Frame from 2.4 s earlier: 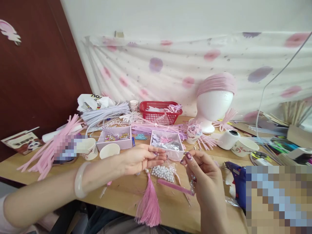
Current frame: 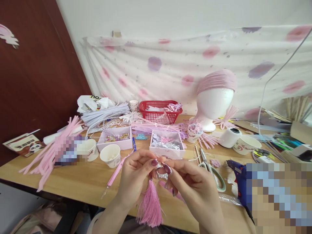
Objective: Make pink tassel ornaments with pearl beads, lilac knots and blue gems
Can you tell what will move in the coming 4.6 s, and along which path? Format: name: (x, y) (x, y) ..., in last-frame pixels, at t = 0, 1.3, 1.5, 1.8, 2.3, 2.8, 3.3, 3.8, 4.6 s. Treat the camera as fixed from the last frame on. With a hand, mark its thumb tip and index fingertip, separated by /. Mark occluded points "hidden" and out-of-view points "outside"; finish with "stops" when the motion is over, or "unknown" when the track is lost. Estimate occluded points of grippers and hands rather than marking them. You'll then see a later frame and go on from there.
left hand: (159, 158)/(155, 159) (162, 158)/(158, 155) (161, 158)/(156, 155) (161, 160)/(157, 158) (162, 160)/(157, 158) (160, 161)/(156, 159) (160, 162)/(155, 161) stops
right hand: (167, 167)/(160, 165) (163, 168)/(156, 171) (162, 167)/(156, 171) (163, 168)/(158, 172) (164, 170)/(158, 172) (164, 170)/(156, 171) (164, 170)/(156, 172) (163, 170)/(156, 173) (163, 170)/(155, 176)

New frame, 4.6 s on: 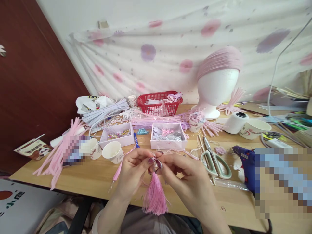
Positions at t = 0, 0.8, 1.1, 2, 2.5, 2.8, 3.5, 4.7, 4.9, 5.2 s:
left hand: (157, 158)/(152, 158) (155, 160)/(154, 161) (156, 160)/(155, 160) (156, 157)/(153, 158) (159, 160)/(156, 159) (157, 159)/(155, 159) (157, 157)/(156, 160) (156, 154)/(158, 156) (156, 155)/(159, 156) (158, 156)/(161, 157)
right hand: (161, 163)/(153, 169) (163, 166)/(155, 171) (163, 167)/(156, 174) (161, 165)/(152, 165) (162, 166)/(155, 169) (162, 165)/(156, 168) (163, 167)/(155, 167) (165, 162)/(158, 160) (164, 162)/(158, 161) (166, 162)/(159, 167)

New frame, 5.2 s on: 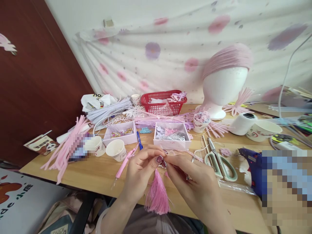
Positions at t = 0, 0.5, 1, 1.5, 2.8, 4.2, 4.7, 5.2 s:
pearl bead strand with slim pink tassel: hidden hidden hidden hidden hidden (171, 173) (178, 171) (170, 159)
left hand: (162, 155)/(164, 157) (161, 153)/(160, 156) (163, 154)/(161, 155) (157, 152)/(155, 157) (161, 156)/(158, 159) (157, 148)/(156, 145) (157, 150)/(151, 149) (154, 134)/(145, 134)
right hand: (170, 162)/(163, 167) (168, 164)/(161, 160) (169, 163)/(161, 159) (170, 164)/(161, 161) (169, 163)/(161, 162) (170, 158)/(165, 156) (163, 158)/(158, 158) (173, 158)/(171, 158)

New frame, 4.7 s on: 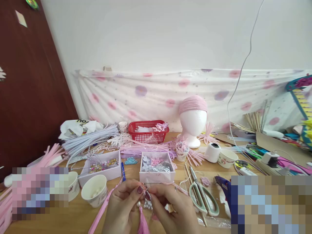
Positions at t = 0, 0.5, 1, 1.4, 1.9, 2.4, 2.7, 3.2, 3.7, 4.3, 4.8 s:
pearl bead strand with slim pink tassel: (163, 209) (156, 196) (182, 190) (176, 197) (156, 203) (154, 202) (152, 201) (145, 192) (171, 195) (173, 186) (173, 198)
left hand: (143, 187)/(137, 185) (141, 169)/(132, 169) (148, 172)/(142, 173) (148, 183)/(151, 179) (153, 196)/(153, 190) (148, 196)/(157, 192) (146, 197)/(155, 193) (121, 190)/(128, 185) (138, 205)/(139, 200) (163, 206)/(168, 199) (164, 208)/(172, 200)
right hand: (149, 195)/(144, 195) (159, 194)/(156, 194) (172, 185)/(170, 187) (169, 203)/(170, 195) (156, 200)/(153, 197) (157, 203)/(154, 209) (154, 207)/(150, 213) (160, 193)/(157, 193) (180, 170)/(181, 168) (185, 159)/(187, 157) (177, 162)/(181, 164)

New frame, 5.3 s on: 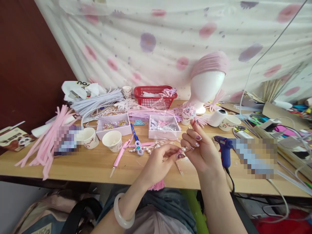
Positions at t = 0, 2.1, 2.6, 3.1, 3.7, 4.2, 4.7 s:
pearl bead strand with slim pink tassel: (184, 150) hidden hidden hidden (183, 120) (166, 112) (167, 123)
full pink tassel ornament with lilac knot and blue gem: (157, 185) (157, 185) (157, 185) (161, 171) (154, 162) (139, 135) (139, 135)
left hand: (181, 154)/(183, 151) (66, 142)/(61, 137) (112, 157)/(117, 157) (157, 165)/(156, 166) (150, 149)/(157, 150) (163, 129)/(167, 119) (169, 130)/(170, 127)

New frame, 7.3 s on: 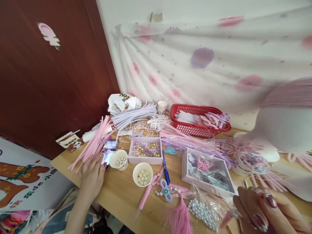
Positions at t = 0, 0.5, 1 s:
left hand: (100, 164)/(102, 155) (98, 168)/(98, 159) (92, 174)/(91, 167)

